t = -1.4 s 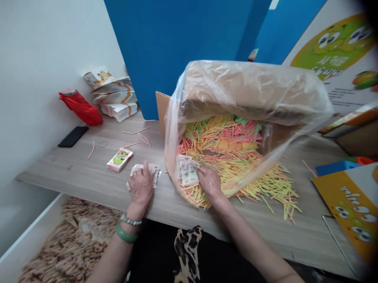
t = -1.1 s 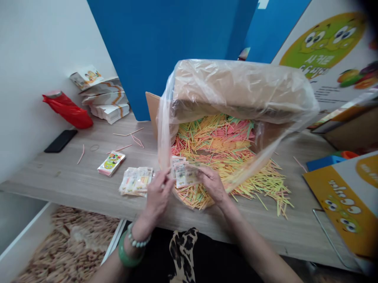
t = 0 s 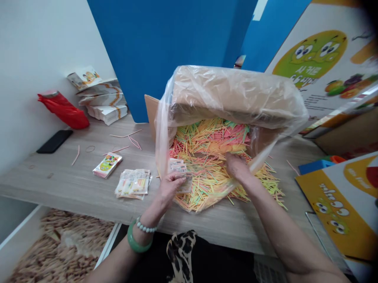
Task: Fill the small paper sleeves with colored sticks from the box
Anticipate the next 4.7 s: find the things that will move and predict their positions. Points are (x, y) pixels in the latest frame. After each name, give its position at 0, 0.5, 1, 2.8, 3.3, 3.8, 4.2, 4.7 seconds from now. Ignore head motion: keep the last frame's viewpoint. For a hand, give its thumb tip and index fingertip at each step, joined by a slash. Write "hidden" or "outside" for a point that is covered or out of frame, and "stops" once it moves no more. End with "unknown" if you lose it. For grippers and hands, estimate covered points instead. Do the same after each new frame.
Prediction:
small printed sleeve: (185, 183) (184, 177) (202, 170) (190, 176) (187, 176) (190, 181) (191, 179) (190, 182)
small bunch of colored sticks: (227, 158) (208, 156) hidden hidden (200, 168) (206, 161) (199, 161) (202, 164)
left hand: (189, 179)/(189, 177) (187, 172)/(188, 170) (202, 170)/(207, 172) unknown
right hand: (229, 161)/(227, 158) (202, 159)/(201, 161) (193, 170)/(191, 173) (195, 170)/(191, 169) (203, 164)/(201, 163) (208, 151)/(209, 151) (201, 156)/(200, 157) (205, 156)/(206, 157)

